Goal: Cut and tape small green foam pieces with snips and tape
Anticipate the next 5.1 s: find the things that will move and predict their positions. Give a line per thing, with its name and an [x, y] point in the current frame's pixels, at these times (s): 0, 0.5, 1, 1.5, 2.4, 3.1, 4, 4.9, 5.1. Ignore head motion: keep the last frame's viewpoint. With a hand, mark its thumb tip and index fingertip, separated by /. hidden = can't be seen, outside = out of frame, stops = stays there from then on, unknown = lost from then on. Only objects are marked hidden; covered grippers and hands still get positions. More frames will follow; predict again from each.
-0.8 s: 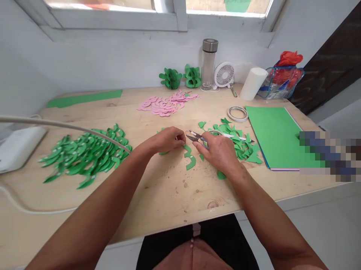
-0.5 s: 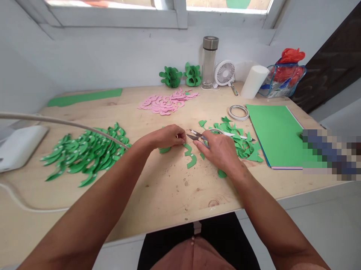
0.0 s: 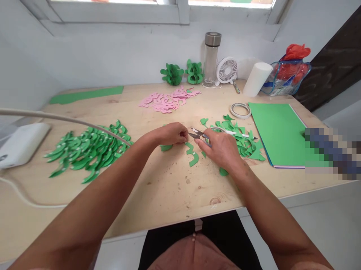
small metal thread snips: [200, 135] [200, 135] [198, 136] [196, 139] [194, 141] stops
right hand: [197, 140]/[205, 139] [197, 140]/[204, 140] [195, 140]/[201, 142] [190, 142]/[197, 150] [190, 144]/[197, 152] stops

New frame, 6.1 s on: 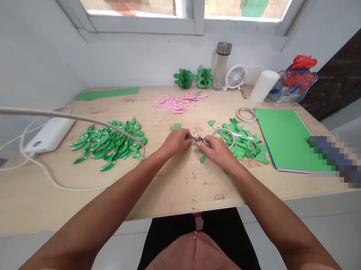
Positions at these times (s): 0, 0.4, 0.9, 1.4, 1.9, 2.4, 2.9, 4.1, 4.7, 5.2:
small metal thread snips: [202, 140] [202, 138] [202, 139] [203, 138] [200, 139] [198, 142] [198, 144] [208, 135] [205, 135] [204, 135]
left hand: [189, 141]/[190, 142] [186, 144]/[189, 145] [189, 148]/[191, 148] [185, 145]/[190, 141] [185, 136]/[186, 135] [187, 138]/[189, 135] [187, 140]/[191, 139] [197, 153]/[199, 157] [196, 159]/[201, 161] [197, 159]/[200, 162]
right hand: [198, 143]/[204, 150] [199, 141]/[203, 148] [199, 142]/[202, 148] [199, 141]/[203, 148] [198, 144]/[202, 146] [196, 148]/[201, 146] [195, 149]/[201, 148] [205, 139]/[210, 139] stops

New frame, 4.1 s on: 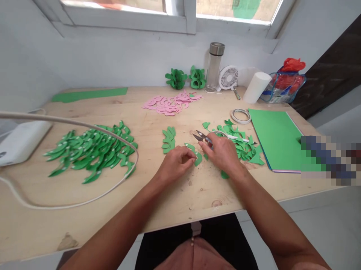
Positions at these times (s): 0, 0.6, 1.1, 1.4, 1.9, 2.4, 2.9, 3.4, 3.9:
small metal thread snips: [203, 138] [200, 139] [199, 138] [199, 138] [199, 138] [199, 139] [199, 139] [199, 140] [197, 145]
left hand: [193, 158]/[195, 162] [192, 164]/[197, 166] [193, 164]/[196, 166] [192, 164]/[196, 166] [192, 163]/[195, 166] [193, 163]/[196, 166] [195, 165]/[197, 168] [196, 168]/[196, 170] [193, 169]/[197, 165]
right hand: [201, 142]/[206, 143] [199, 144]/[204, 144] [199, 144]/[203, 142] [199, 144]/[203, 142] [198, 144]/[203, 141] [198, 145]/[202, 142] [198, 145]/[202, 142] [198, 145]/[202, 142] [195, 150]/[199, 155]

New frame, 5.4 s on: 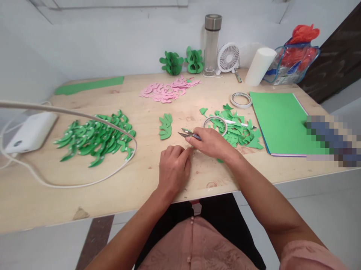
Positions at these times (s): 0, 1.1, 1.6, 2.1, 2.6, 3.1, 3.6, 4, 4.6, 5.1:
left hand: [187, 156]/[192, 151] [185, 156]/[192, 150] [178, 131]/[182, 129] [182, 133]/[186, 129] [181, 133]/[185, 130] [182, 134]/[184, 134] [182, 134]/[184, 136] [182, 134]/[185, 132] [182, 135]/[184, 137] [181, 135]/[183, 137]
right hand: [188, 138]/[193, 143] [189, 134]/[195, 137] stops

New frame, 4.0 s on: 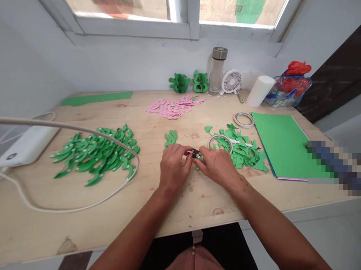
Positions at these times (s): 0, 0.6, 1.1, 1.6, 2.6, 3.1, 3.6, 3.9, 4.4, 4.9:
small metal thread snips: [197, 153] [197, 153] [196, 152] [196, 152] [213, 140] [214, 138] [213, 138] [213, 138] hidden hidden
right hand: [194, 159]/[201, 156] [195, 158]/[202, 156] [195, 159]/[202, 157] [195, 158]/[202, 156] [211, 144]/[216, 144] [215, 139]/[218, 139] [198, 154]/[194, 154] [196, 155]/[196, 156] [200, 151]/[201, 153] [203, 147]/[202, 146]

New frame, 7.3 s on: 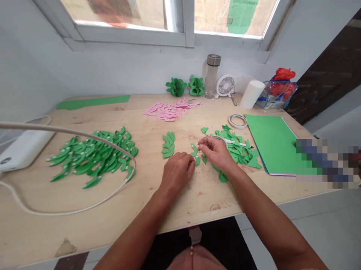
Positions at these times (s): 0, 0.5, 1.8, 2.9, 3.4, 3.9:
small curved green foam piece: [195, 151] [195, 151] [192, 149] [192, 147] [188, 146] [184, 148]
left hand: [191, 162]/[193, 166] [194, 165]/[194, 165] [187, 154]/[188, 156] [192, 152]/[188, 147] [192, 154]/[192, 147] [191, 154]/[190, 153]
right hand: [199, 147]/[198, 146] [199, 147]/[198, 146] [196, 148]/[199, 133] [195, 153]/[191, 133] [194, 156]/[188, 137] [192, 158]/[185, 139]

